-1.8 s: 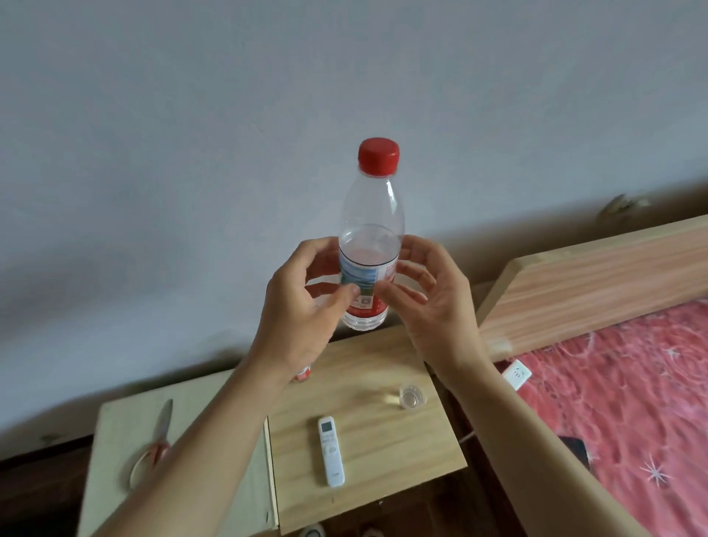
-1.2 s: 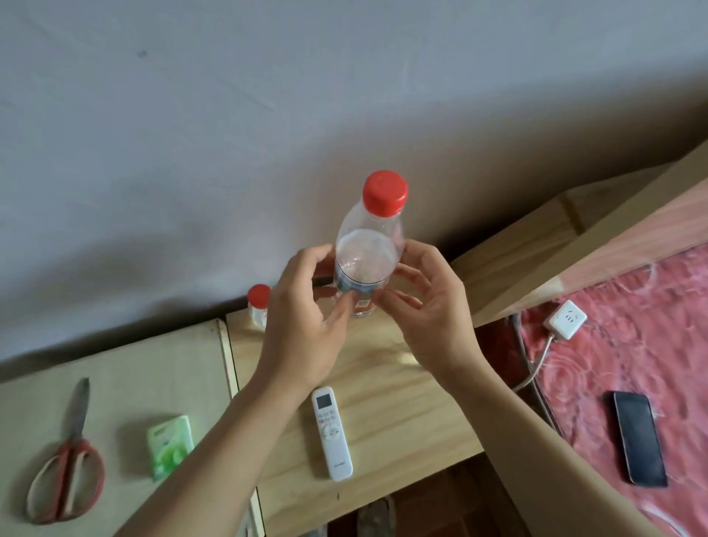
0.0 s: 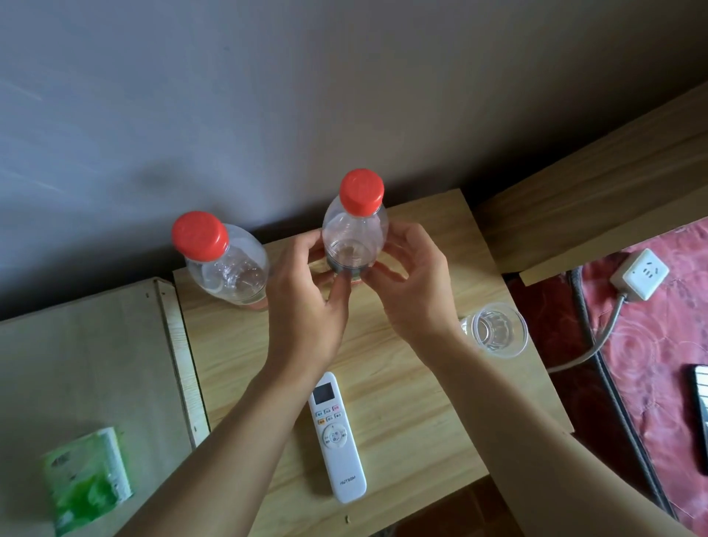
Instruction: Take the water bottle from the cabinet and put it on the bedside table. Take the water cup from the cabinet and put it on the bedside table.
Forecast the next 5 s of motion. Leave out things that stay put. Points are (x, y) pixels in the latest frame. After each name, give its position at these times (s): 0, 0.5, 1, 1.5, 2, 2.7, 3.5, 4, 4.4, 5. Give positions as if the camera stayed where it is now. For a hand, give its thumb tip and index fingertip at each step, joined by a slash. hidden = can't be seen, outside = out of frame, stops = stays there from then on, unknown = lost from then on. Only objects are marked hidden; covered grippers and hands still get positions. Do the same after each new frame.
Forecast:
clear water bottle with red cap: (355, 229) (362, 240) (389, 253) (389, 253) (389, 253) hidden hidden hidden hidden hidden
right hand: (357, 270)/(372, 234) (378, 270)/(388, 217) unknown

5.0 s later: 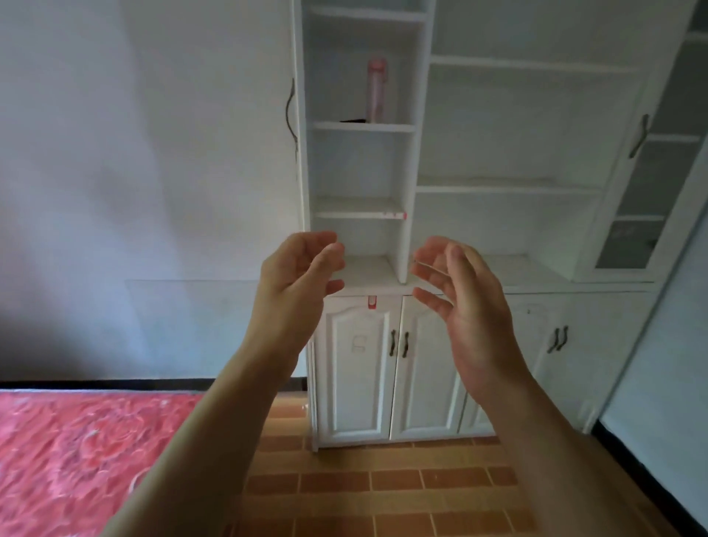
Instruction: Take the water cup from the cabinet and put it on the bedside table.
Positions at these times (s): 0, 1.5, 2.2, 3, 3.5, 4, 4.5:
pink lidded water cup with strap: (376, 92) (376, 92) (376, 92) (376, 92) (376, 92) (378, 92) (383, 78)
left hand: (330, 247)/(336, 238) (387, 139)/(389, 136) (385, 117)/(389, 114) (373, 94)/(372, 92) (371, 93)/(365, 88) (372, 101)/(370, 94) (377, 88)/(374, 82)
right hand: (452, 248)/(423, 244) (424, 133)/(412, 134) (428, 112)/(418, 112) (399, 90)/(397, 87) (382, 99)/(386, 90) (383, 100)/(385, 87) (386, 84)/(391, 73)

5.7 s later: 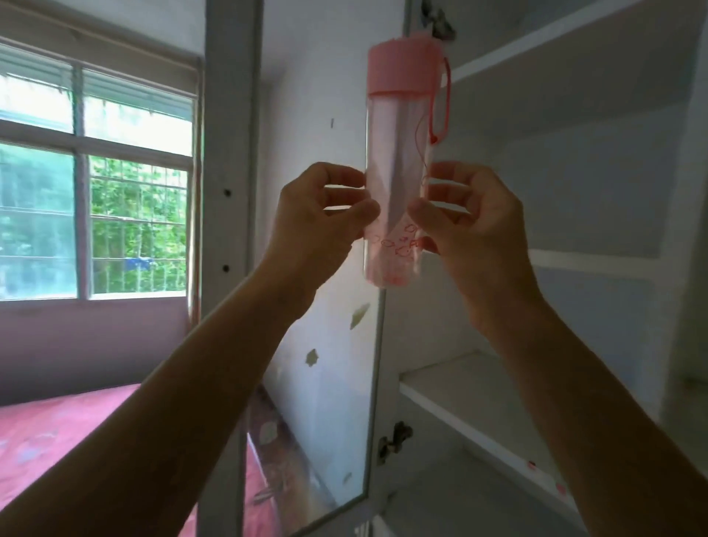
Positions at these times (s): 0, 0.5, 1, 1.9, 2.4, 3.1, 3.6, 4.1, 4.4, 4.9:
pink lidded water cup with strap: (397, 164) (148, 157) outside outside hidden hidden hidden hidden hidden hidden
left hand: (374, 198)/(364, 184) (121, 196)/(100, 167) outside outside unknown
right hand: (411, 197)/(429, 170) (161, 191)/(208, 156) outside outside unknown

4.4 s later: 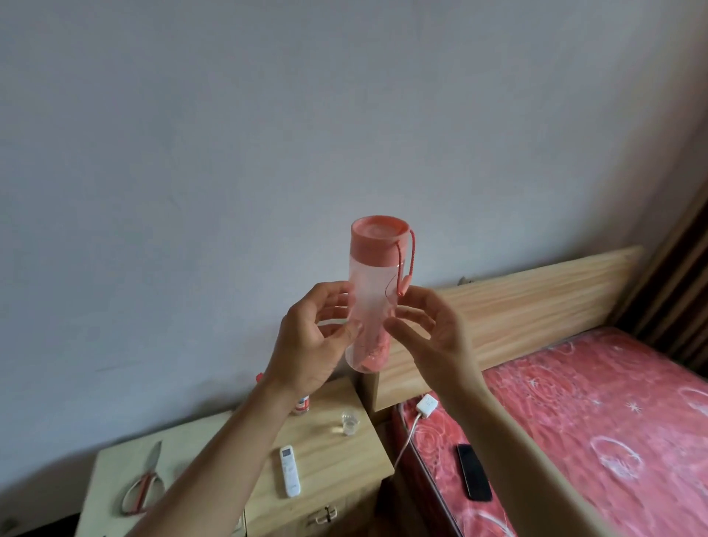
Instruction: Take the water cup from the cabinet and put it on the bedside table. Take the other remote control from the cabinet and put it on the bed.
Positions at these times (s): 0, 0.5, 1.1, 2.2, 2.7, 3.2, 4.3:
pink lidded water cup with strap: (373, 293) (360, 267) (349, 265) (338, 357) (337, 369) (337, 376) (339, 363)
left hand: (365, 320)/(354, 287) (355, 292)/(346, 274) (342, 288)/(338, 276) (336, 370)/(332, 361) (332, 385)/(330, 373) (333, 393)/(331, 380) (333, 335)/(325, 332)
right hand: (384, 320)/(391, 298) (365, 294)/(370, 277) (352, 288)/(356, 275) (341, 371)/(346, 361) (340, 385)/(344, 375) (340, 393)/(344, 383) (345, 335)/(349, 329)

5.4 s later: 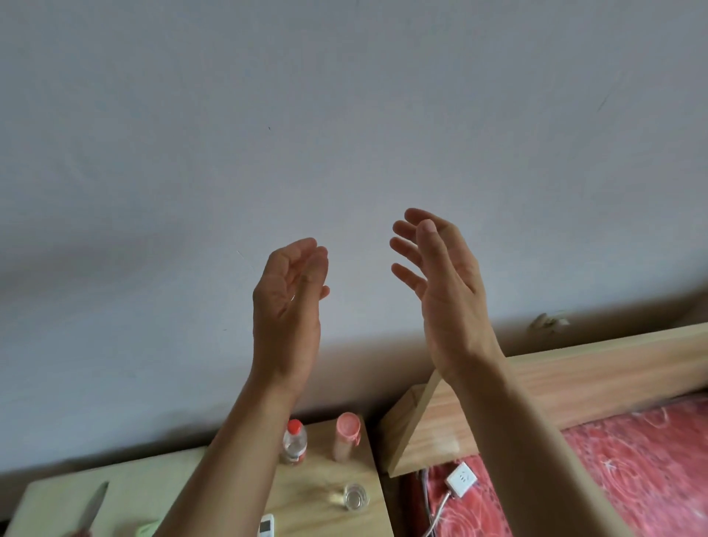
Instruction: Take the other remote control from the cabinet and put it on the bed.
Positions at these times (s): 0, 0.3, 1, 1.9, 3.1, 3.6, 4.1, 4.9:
left hand: (318, 257)/(318, 243) (272, 230)/(284, 217) outside unknown
right hand: (424, 227)/(404, 213) (427, 216)/(395, 198) (298, 252)/(225, 240) unknown

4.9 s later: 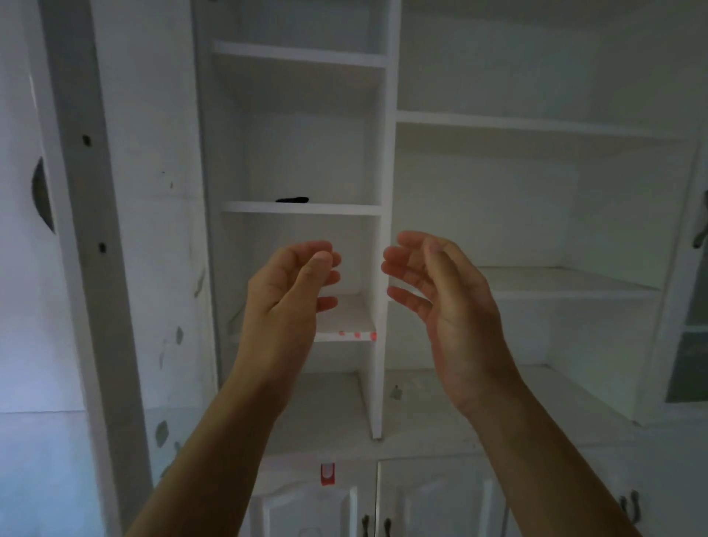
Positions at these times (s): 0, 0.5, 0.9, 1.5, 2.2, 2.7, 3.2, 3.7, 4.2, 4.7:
black remote control: (292, 200) (292, 200) (292, 200) (292, 200) (292, 200) (297, 201) (296, 184) (304, 158) (314, 148) (346, 155)
left hand: (316, 258)/(334, 248) (281, 196)/(291, 195) (289, 177)/(298, 178) (296, 164)/(298, 170) (293, 176)/(285, 185) (287, 193)/(286, 189) (289, 183)/(286, 176) (298, 173)/(296, 156) (308, 170)/(307, 149) (338, 176)/(341, 154)
right hand: (430, 248)/(394, 241) (365, 182)/(346, 182) (360, 168)/(341, 170) (329, 145)/(314, 159) (305, 177)/(302, 186) (297, 192)/(302, 191) (295, 185)/(302, 181) (311, 176)/(309, 156) (319, 171)/(322, 143) (354, 178)/(355, 152)

